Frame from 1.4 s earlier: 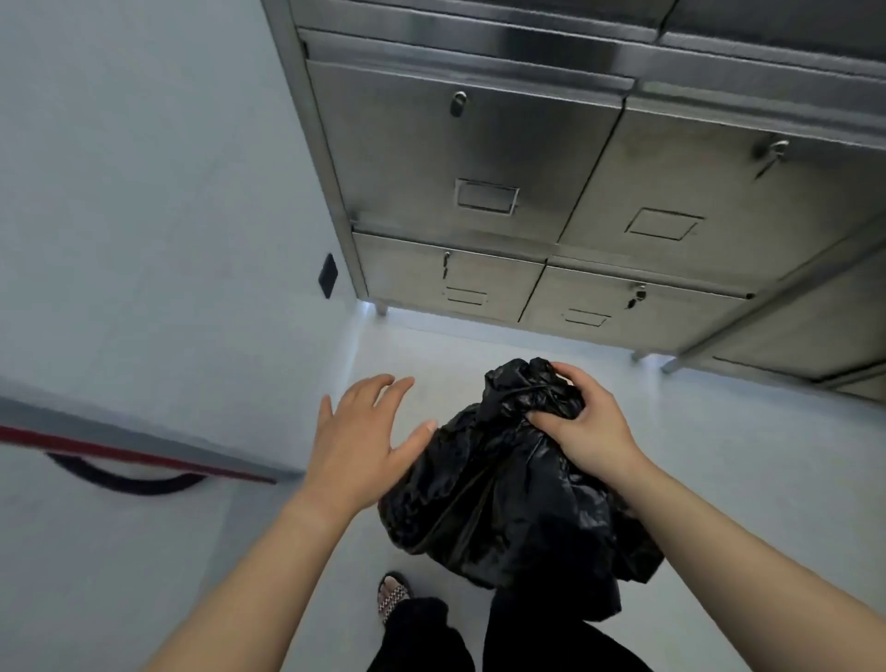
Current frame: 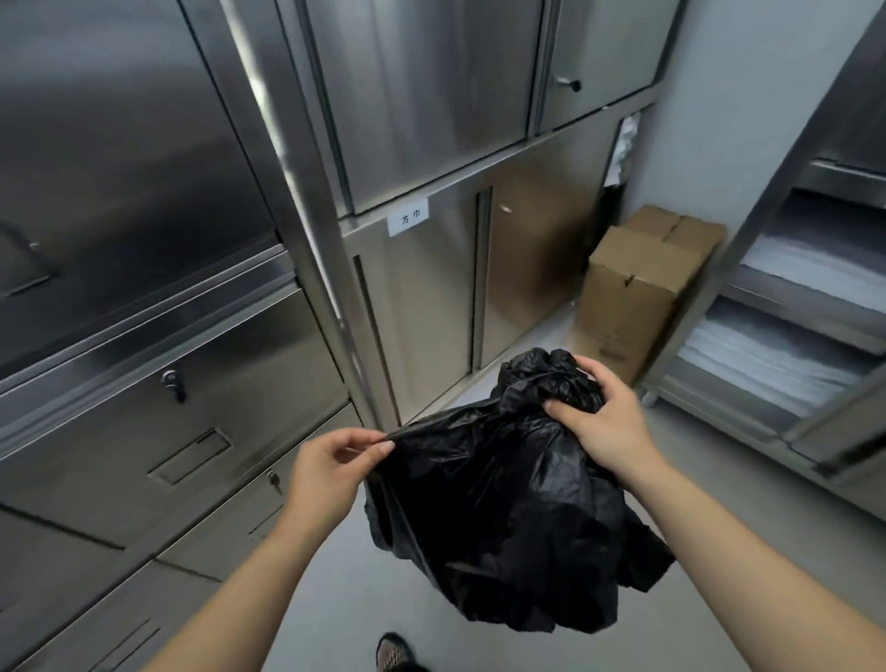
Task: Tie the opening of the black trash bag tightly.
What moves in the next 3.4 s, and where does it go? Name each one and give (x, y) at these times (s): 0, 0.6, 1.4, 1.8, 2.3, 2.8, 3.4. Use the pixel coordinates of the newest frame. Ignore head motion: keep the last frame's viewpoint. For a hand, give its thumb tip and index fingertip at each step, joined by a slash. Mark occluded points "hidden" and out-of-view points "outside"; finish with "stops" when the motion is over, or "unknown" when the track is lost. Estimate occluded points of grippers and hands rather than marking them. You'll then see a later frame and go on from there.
black trash bag: (515, 499) (551, 306) (677, 116) (726, 51) (751, 7) (755, 33) (728, 82)
left hand: (390, 448)/(389, 445) (517, 233)/(512, 228) (666, 29)/(667, 26) outside outside outside (723, 35)/(721, 36)
right hand: (542, 402)/(559, 361) (623, 251)/(655, 234) (733, 68)/(760, 42) outside outside outside (771, 36)/(800, 11)

